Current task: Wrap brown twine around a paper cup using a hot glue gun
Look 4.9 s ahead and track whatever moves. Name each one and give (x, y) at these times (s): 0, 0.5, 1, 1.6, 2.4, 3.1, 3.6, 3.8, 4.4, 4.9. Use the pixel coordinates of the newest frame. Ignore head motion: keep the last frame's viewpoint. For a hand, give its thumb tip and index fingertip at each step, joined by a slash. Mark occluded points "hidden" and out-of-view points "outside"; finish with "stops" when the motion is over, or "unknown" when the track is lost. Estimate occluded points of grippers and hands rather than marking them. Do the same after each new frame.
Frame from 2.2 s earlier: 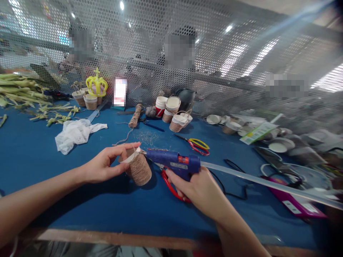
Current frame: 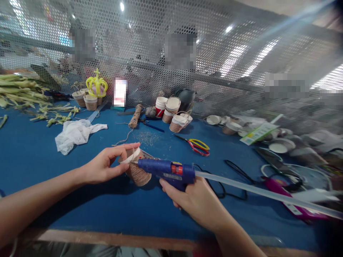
twine-wrapped paper cup: (138, 170) (138, 168) (137, 168) (136, 169) (136, 171) (139, 181) (141, 185) (142, 186) (145, 190) (143, 186)
blue hot glue gun: (168, 172) (173, 159) (171, 154) (172, 140) (171, 142) (169, 145) stops
brown twine strand: (126, 138) (126, 138) (126, 138) (126, 138) (127, 135) (144, 148) (147, 147) (148, 147) (151, 146) (149, 145)
left hand: (130, 163)/(123, 168) (130, 164)/(123, 170) (129, 164)/(124, 169) (128, 167)/(120, 170) (129, 168)/(126, 172) (132, 172)/(125, 176) (130, 174)/(122, 177) (128, 174)/(122, 178) (127, 176)/(126, 180) (126, 169)/(127, 171)
right hand: (161, 181)/(169, 194) (166, 166)/(180, 182) (163, 163)/(168, 175) (169, 142)/(169, 148) (135, 142)/(134, 147) (151, 151)/(155, 157) (150, 153)/(154, 160) (150, 152)/(148, 155) (153, 151)/(154, 158) (156, 155)/(162, 161)

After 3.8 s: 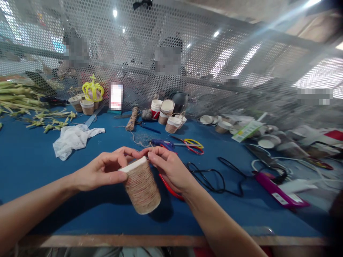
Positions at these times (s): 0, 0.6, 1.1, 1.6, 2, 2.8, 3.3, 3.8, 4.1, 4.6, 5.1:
twine-wrapped paper cup: (141, 186) (144, 188) (142, 185) (137, 179) (136, 175) (134, 178) (133, 177) (133, 179) (133, 180) (133, 182) (136, 172)
brown twine strand: (145, 148) (148, 148) (146, 147) (144, 147) (142, 148) (137, 147) (137, 146) (138, 144) (138, 144) (137, 145) (129, 139)
left hand: (128, 175)/(122, 179) (127, 176)/(126, 181) (125, 170)/(127, 172) (127, 178)/(133, 165) (118, 143)/(115, 151) (135, 169)/(129, 171) (132, 171)/(128, 173) (134, 173)/(131, 171) (135, 175)/(129, 175) (136, 170)/(130, 175) (132, 165)/(127, 168)
right hand: (147, 153)/(145, 156) (150, 152)/(151, 159) (153, 155)/(159, 161) (147, 159)/(153, 163) (144, 160)/(149, 165) (141, 158)/(146, 164) (140, 157)/(146, 163) (138, 158)/(144, 165) (140, 158)/(144, 165) (137, 162)/(141, 170) (161, 141)/(160, 144)

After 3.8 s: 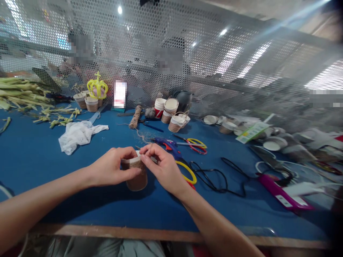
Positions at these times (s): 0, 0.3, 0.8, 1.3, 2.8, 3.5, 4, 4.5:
twine-wrapped paper cup: (137, 175) (137, 175) (137, 177) (140, 168) (139, 159) stops
blue hot glue gun: (168, 145) (168, 145) (168, 145) (168, 145) (175, 151) (167, 162) stops
brown twine strand: (143, 141) (143, 141) (142, 141) (135, 136) stops
left hand: (138, 169)/(135, 167) (139, 171)/(133, 171) (140, 166)/(134, 171) (136, 161)/(131, 165) (131, 155)/(126, 160) stops
right hand: (142, 155)/(148, 162) (144, 155)/(148, 162) (141, 158)/(146, 166) (165, 139)/(164, 142) (165, 160)/(169, 165) (162, 165)/(158, 169) (162, 167)/(159, 171) (163, 169)/(160, 174)

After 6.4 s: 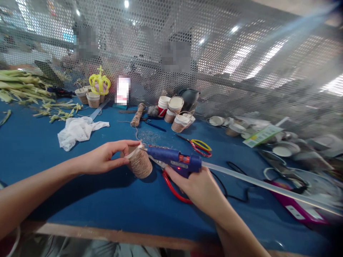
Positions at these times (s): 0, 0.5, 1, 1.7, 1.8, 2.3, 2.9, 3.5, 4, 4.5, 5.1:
blue hot glue gun: (175, 160) (175, 157) (176, 159) (175, 160) (176, 161) (176, 159) (173, 166) (174, 166) (171, 168) (176, 159) (174, 156)
right hand: (170, 164)/(166, 171) (168, 165)/(171, 176) (169, 164)/(172, 175) (171, 164)/(166, 172) (170, 165)/(166, 173) (170, 164)/(169, 171) (167, 169)/(166, 177) (170, 173)/(162, 173) (167, 180)/(159, 174) (170, 162)/(167, 167) (169, 160)/(167, 164)

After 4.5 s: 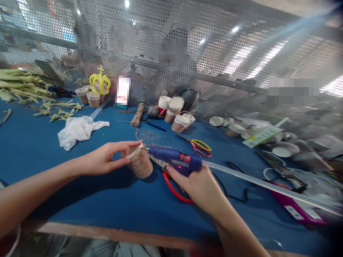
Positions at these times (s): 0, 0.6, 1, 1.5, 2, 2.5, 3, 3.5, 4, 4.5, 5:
twine-wrapped paper cup: (140, 161) (141, 161) (141, 162) (141, 162) (141, 162) (141, 162) (141, 161) (138, 161) (136, 171) (136, 175) (136, 174)
blue hot glue gun: (176, 158) (174, 156) (175, 156) (175, 156) (176, 157) (176, 157) (187, 150) (173, 140) (172, 141) stops
brown twine strand: (136, 134) (136, 134) (136, 134) (136, 134) (136, 134) (136, 134) (136, 134) (136, 134) (136, 134) (139, 138) (145, 139)
right hand: (170, 162)/(167, 167) (169, 160)/(167, 164) (169, 160)/(168, 164) (168, 163)/(172, 173) (169, 163)/(174, 174) (170, 162)/(169, 166) (175, 160)/(177, 165) (167, 140)/(172, 147) (154, 144)/(147, 142) (142, 154)/(140, 156) (146, 151)/(145, 156)

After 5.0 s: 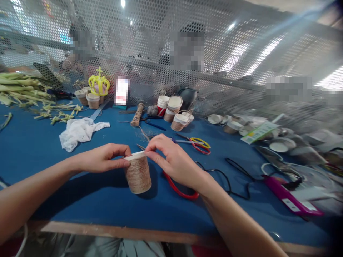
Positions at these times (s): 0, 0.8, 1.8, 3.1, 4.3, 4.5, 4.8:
twine-wrapped paper cup: (138, 173) (139, 179) (140, 191) (134, 182) (135, 178) (135, 177) (142, 175)
brown twine strand: (146, 138) (150, 142) (152, 144) (148, 143) (147, 142) (146, 142) (143, 142)
left hand: (131, 162)/(127, 166) (131, 168)/(127, 170) (129, 171)/(128, 177) (134, 177)/(134, 175) (138, 168)/(133, 173) (138, 168)/(133, 172) (140, 165)/(132, 166)
right hand: (147, 150)/(147, 155) (154, 160)/(153, 160) (153, 165)/(150, 167) (149, 163)/(142, 163) (145, 161)/(139, 161) (146, 158)/(138, 155) (155, 147)/(149, 151)

